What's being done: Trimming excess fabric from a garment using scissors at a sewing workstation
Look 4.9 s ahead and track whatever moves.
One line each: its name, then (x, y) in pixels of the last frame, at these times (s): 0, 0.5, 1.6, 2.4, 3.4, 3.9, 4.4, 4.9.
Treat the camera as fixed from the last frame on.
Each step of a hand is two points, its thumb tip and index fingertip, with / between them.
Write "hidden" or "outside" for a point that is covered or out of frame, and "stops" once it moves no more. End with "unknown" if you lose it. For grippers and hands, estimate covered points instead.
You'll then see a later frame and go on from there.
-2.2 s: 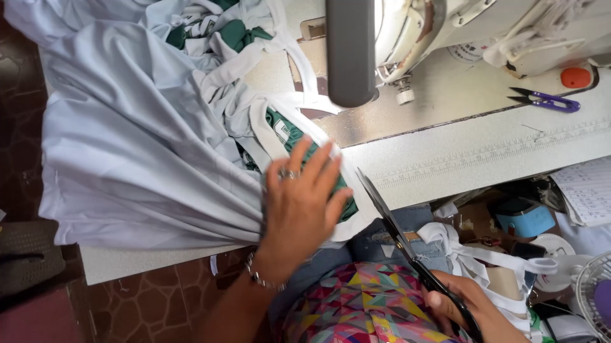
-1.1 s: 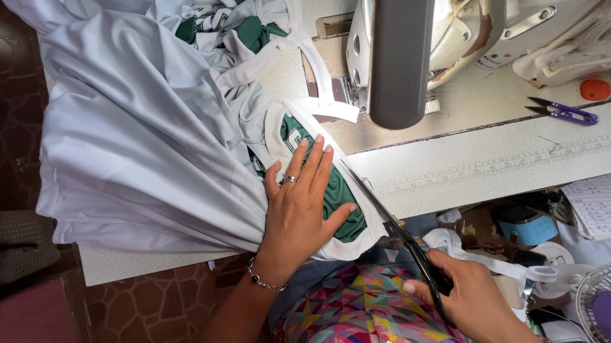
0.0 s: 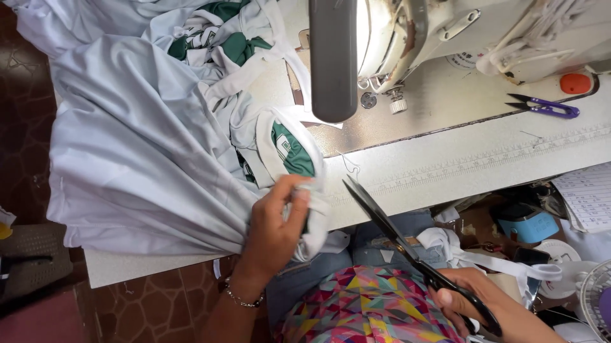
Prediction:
large black scissors: (411, 255) (400, 257) (403, 264) (383, 245) (389, 242) (401, 249) (371, 230) (367, 227)
white and green jersey: (181, 157) (172, 173) (166, 172) (167, 174) (169, 168) (175, 166) (170, 172) (165, 172)
left hand: (302, 193)/(310, 184) (335, 210)/(326, 173) (307, 160)/(313, 124) (327, 195)/(307, 147) (278, 172)/(277, 151) (322, 160)/(327, 162) (307, 155)/(317, 151) (309, 165)/(300, 141)
right hand: (422, 274)/(444, 311) (418, 281)/(424, 313) (425, 298)/(422, 327) (385, 286)/(414, 304) (395, 278)/(424, 296) (418, 281)/(433, 314) (387, 267)/(398, 286) (380, 267)/(397, 280)

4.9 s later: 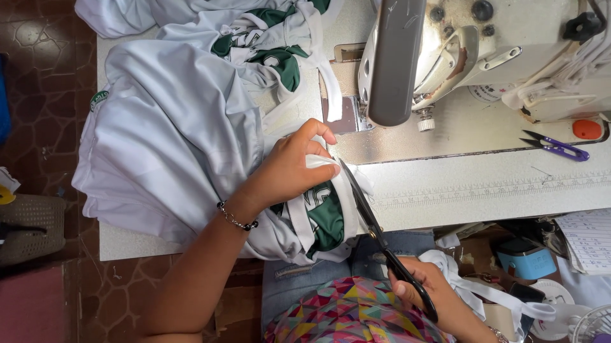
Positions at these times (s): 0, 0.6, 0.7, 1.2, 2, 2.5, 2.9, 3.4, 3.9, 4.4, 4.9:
large black scissors: (379, 238) (400, 256) (410, 248) (469, 288) (410, 227) (358, 219) (378, 222) (427, 236) (433, 241) (420, 274) (419, 271)
white and green jersey: (200, 157) (198, 160) (199, 160) (207, 184) (216, 198) (199, 172) (198, 171) (221, 162) (235, 171) (235, 174) (233, 169)
left hand: (335, 170)/(329, 146) (346, 193)/(344, 160) (340, 201)/(340, 172) (361, 328)/(388, 341) (348, 198)/(356, 204) (271, 197)/(293, 199) (337, 181)/(344, 177) (345, 171)/(356, 171) (375, 243)/(375, 239) (345, 223)/(350, 224) (305, 218)/(316, 223)
right hand: (389, 279)/(403, 295) (404, 296)/(435, 306) (415, 295)/(443, 308) (500, 326)/(530, 325) (387, 269)/(407, 260) (345, 267)/(359, 249) (364, 252)/(377, 248) (421, 279)/(425, 279) (438, 286)/(453, 305) (435, 314)/(465, 320) (434, 310)/(465, 316)

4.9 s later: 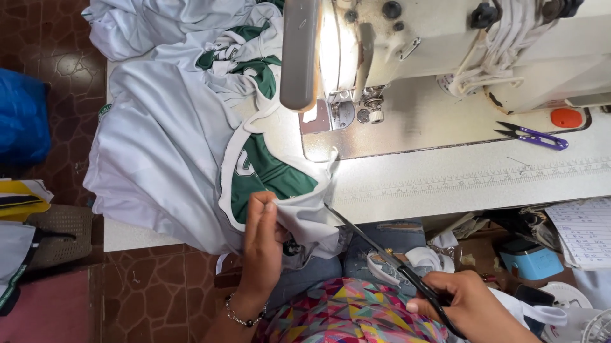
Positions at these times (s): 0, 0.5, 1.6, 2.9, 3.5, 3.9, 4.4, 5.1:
large black scissors: (394, 262) (391, 258) (417, 256) (403, 261) (394, 255) (402, 260) (408, 272) (395, 258)
white and green jersey: (200, 162) (201, 160) (194, 155) (189, 167) (187, 168) (184, 163) stops
left hand: (268, 206)/(280, 211) (257, 200)/(268, 201) (290, 168)/(286, 149) (329, 207)/(311, 170) (328, 207)/(307, 170) (333, 212)/(300, 168) (333, 211)/(303, 166) (336, 218)/(301, 173)
right hand: (408, 301)/(439, 306) (398, 291)/(435, 297) (427, 294)/(455, 305) (419, 294)/(442, 312) (396, 293)/(431, 300) (412, 289)/(432, 314) (409, 311)/(432, 320) (397, 291)/(426, 304)

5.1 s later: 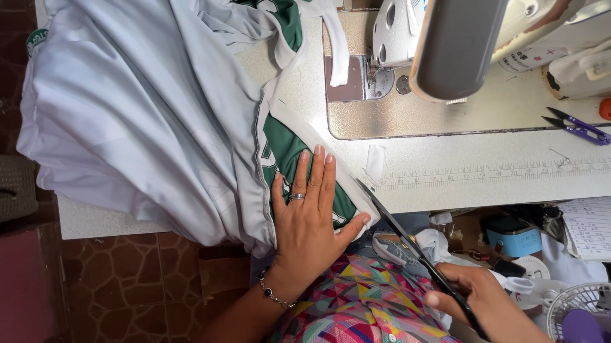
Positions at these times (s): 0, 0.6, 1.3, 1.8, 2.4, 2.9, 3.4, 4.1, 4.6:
large black scissors: (416, 251) (407, 243) (421, 236) (410, 256) (385, 235) (376, 230) (372, 219) (385, 241) (379, 209)
left hand: (369, 213)/(332, 156) (370, 215)/(328, 157) (339, 195)/(344, 193) (339, 218)/(343, 210) (340, 213)/(348, 206) (338, 213)/(347, 207) (337, 222)/(341, 220) (309, 163)/(297, 131) (291, 149)/(289, 127)
right hand: (420, 287)/(447, 299) (406, 280)/(443, 291) (428, 273)/(450, 306) (433, 296)/(430, 314) (385, 275)/(421, 280) (379, 267)/(411, 280) (376, 257)/(399, 278) (402, 273)/(396, 280) (383, 251)/(417, 266)

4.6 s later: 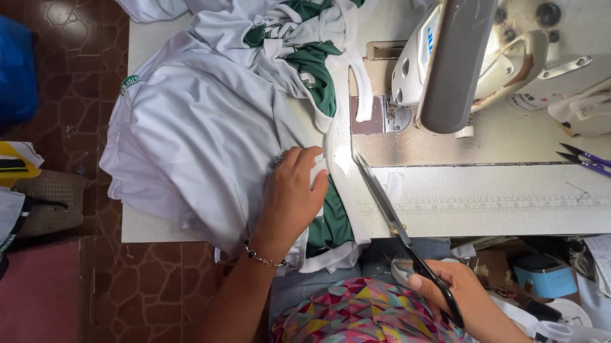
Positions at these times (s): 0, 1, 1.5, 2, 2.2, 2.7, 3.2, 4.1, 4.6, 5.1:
large black scissors: (400, 232) (434, 260) (431, 261) (432, 262) (443, 263) (457, 269) (458, 276) (432, 284) (424, 240) (450, 228)
white and green jersey: (224, 157) (230, 182) (223, 185) (220, 187) (217, 192) (184, 224) outside hidden hidden hidden
white and green jersey: (282, 48) (282, 48) (282, 48) (282, 48) (282, 48) (282, 48) (282, 48) (233, 106) (233, 94) (236, 95)
left hand: (321, 173)/(320, 153) (332, 190)/(342, 168) (340, 221)/(342, 188) (336, 231)/(343, 198) (329, 234)/(347, 195) (197, 278)/(195, 249) outside (341, 219)/(320, 205) (329, 209)/(339, 205) (362, 280)/(371, 258)
right hand: (404, 271)/(438, 289) (436, 303)/(462, 310) (457, 292)/(452, 250) (441, 291)/(478, 283) (449, 288)/(487, 285) (481, 299)/(489, 284) (472, 285)/(480, 281) (459, 306)/(488, 312) (441, 259)/(484, 252) (479, 259)/(517, 261)

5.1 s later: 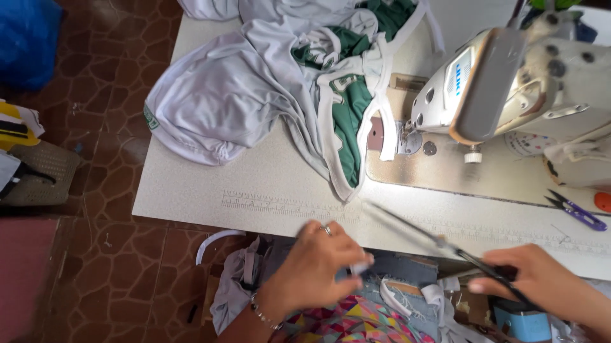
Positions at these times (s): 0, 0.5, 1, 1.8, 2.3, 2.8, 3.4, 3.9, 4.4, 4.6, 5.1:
large black scissors: (447, 246) (515, 191) (518, 189) (518, 189) (518, 189) (518, 189) (507, 187) (447, 314) (415, 295) (420, 289) (404, 268)
white and green jersey: (272, 95) (282, 149) (273, 168) (251, 189) (258, 182) (255, 174) (264, 172) (270, 173) (270, 173) stops
left hand: (360, 284)/(371, 264) (349, 294)/(353, 274) (340, 149)/(344, 143) (307, 141)/(300, 134) (214, 87)/(208, 72) (328, 110)/(349, 101) (357, 251)/(371, 241) (376, 237)/(382, 236) (377, 242)/(383, 241) (382, 254)/(389, 253) (380, 258)/(388, 256)
right hand: (467, 283)/(501, 289) (521, 234)/(531, 214) (331, 267)/(327, 252) (362, 264)/(357, 231) (351, 216)/(361, 206) (380, 235)/(378, 214) (526, 241)/(532, 216) outside outside (427, 329)/outside (404, 313)/(405, 333)

